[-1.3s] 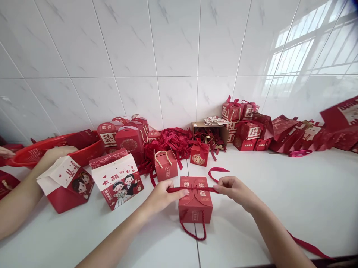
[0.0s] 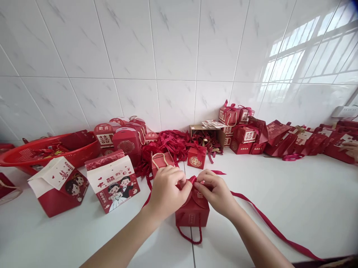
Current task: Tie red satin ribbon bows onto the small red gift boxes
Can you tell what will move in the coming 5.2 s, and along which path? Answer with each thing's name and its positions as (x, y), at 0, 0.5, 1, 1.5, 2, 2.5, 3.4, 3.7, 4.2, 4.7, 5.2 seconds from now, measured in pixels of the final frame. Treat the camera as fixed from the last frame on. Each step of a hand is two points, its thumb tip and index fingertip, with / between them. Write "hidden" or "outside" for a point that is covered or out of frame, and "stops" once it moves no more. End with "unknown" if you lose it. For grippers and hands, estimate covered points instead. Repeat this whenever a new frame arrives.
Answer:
red gift box with red cord handle: (192, 206) (192, 204) (188, 207) (191, 206) (190, 208) (190, 208) (187, 215) (187, 217) (187, 214) stops
red satin ribbon: (192, 181) (189, 183) (189, 184) (193, 181) (191, 186) (192, 183) (194, 202) (192, 199) stops
left hand: (185, 179)/(180, 189) (185, 184)/(179, 191) (197, 172)/(197, 186) (189, 187)/(188, 187) (183, 188)/(182, 191) (188, 181)/(184, 182) (189, 193)/(190, 196) (188, 193)/(190, 196) (178, 189)/(184, 193) (185, 189)/(187, 194) (185, 200)/(183, 196)
right hand: (195, 183)/(193, 187) (194, 183)/(194, 190) (191, 192)/(186, 194) (193, 184)/(195, 194) (192, 189)/(190, 186) (192, 185)/(190, 195) (201, 208)/(195, 199) (198, 194)/(186, 185) (196, 199)/(184, 207) (198, 195)/(185, 205) (198, 195)/(185, 206)

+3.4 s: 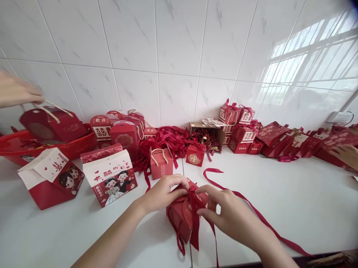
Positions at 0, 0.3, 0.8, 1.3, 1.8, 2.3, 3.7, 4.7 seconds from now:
left hand: (189, 189)/(190, 193) (188, 189)/(190, 192) (178, 185)/(184, 189) (186, 186)/(187, 190) (185, 196)/(183, 193) (186, 196)/(180, 194) (194, 188)/(176, 191) (191, 194)/(171, 195)
right hand: (201, 204)/(195, 195) (198, 191)/(187, 181) (195, 196)/(183, 203) (198, 191)/(184, 201) (198, 192)/(185, 202) (196, 195)/(185, 203) (202, 180)/(206, 186) (201, 181)/(205, 186)

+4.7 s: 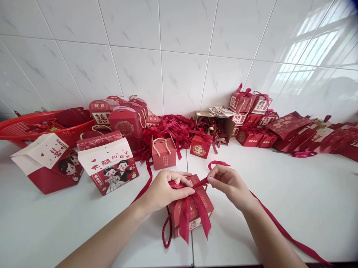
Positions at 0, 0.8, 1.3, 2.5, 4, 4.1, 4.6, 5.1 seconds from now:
red gift box with red cord handle: (190, 208) (192, 212) (193, 213) (196, 216) (231, 162) (228, 156) (224, 147) (222, 149)
red satin ribbon: (194, 191) (195, 198) (196, 198) (194, 203) (228, 147) (226, 144) (222, 136) hidden
left hand: (195, 191)/(172, 190) (196, 198)/(176, 197) (193, 202)/(185, 198) (179, 166)/(187, 181) (186, 176)/(187, 189) stops
right hand: (207, 177)/(211, 182) (206, 186)/(217, 196) (208, 182)/(217, 194) (197, 206)/(202, 208) (233, 143)/(233, 144) (230, 140)/(229, 141) (221, 135)/(225, 135) (197, 147)/(198, 132)

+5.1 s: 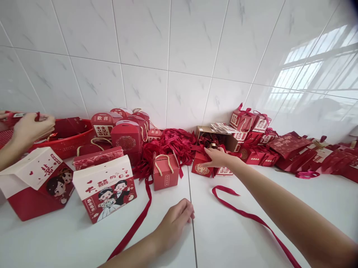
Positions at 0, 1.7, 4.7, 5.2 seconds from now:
red gift box with bow and gold rope: (241, 121) (241, 121) (238, 116) (224, 123)
small red gift box with gold lettering: (253, 156) (247, 164) (244, 171) (244, 171)
small red gift box with gold lettering: (269, 158) (266, 158) (261, 170) (261, 170)
right hand: (201, 165)/(202, 148) (239, 157)/(244, 150) (231, 119)/(250, 109) unknown

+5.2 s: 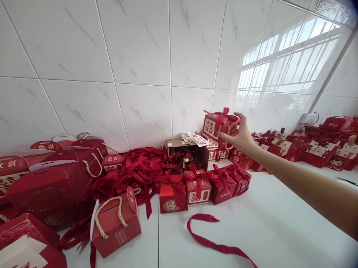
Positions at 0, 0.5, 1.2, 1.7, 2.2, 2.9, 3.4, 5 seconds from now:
red gift box with red cord handle: (197, 188) (197, 188) (197, 188) (197, 188) (197, 188) (202, 195) (205, 199) (259, 264)
red satin ribbon: (197, 176) (197, 176) (197, 176) (197, 176) (197, 176) (199, 183) (202, 185) (257, 243)
small red box with round gold emblem: (172, 194) (172, 194) (172, 194) (172, 194) (172, 194) (182, 207) (184, 209) (227, 258)
red gift box with bow and gold rope: (190, 140) (139, 190) (122, 211) (123, 223) (131, 222) (139, 247) (148, 236) outside
small red gift box with gold lettering: (222, 187) (222, 187) (222, 187) (222, 187) (224, 188) (222, 194) (224, 195) outside
small red gift box with gold lettering: (239, 180) (239, 180) (239, 180) (240, 186) (240, 184) (240, 192) (241, 194) outside

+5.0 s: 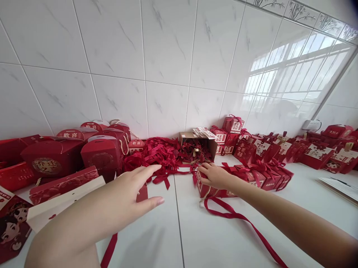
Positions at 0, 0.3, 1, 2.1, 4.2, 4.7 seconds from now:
red gift box with red cord handle: (253, 180) (265, 178) (289, 175) stops
red satin ribbon: (253, 171) (265, 170) (289, 167) (290, 166) (290, 166) hidden
small red box with round gold emblem: (235, 182) (245, 186) (270, 181) (277, 177) stops
red gift box with bow and gold rope: (211, 184) (222, 181) (249, 175) (255, 173) stops
small red gift box with gold lettering: (268, 178) (279, 177) (302, 176) (308, 172) stops
small red gift box with gold lettering: (282, 176) (292, 177) (315, 177) (321, 171) stops
open red gift box with gold rope handle: (141, 194) (141, 194) (141, 194) (141, 194) (132, 195) (165, 207)
red satin ribbon: (183, 172) (183, 172) (183, 172) (196, 172) (185, 161) (199, 169)
left hand: (161, 194)/(156, 167) (162, 199)/(160, 171) (159, 205)/(158, 176) (160, 205)/(162, 173) (133, 184)/(130, 183) (163, 198)/(165, 207)
right hand: (200, 178)/(197, 172) (215, 177)/(210, 168) (246, 173)/(239, 164) (202, 174)/(204, 170) (186, 155)/(180, 148) (194, 145)/(197, 154)

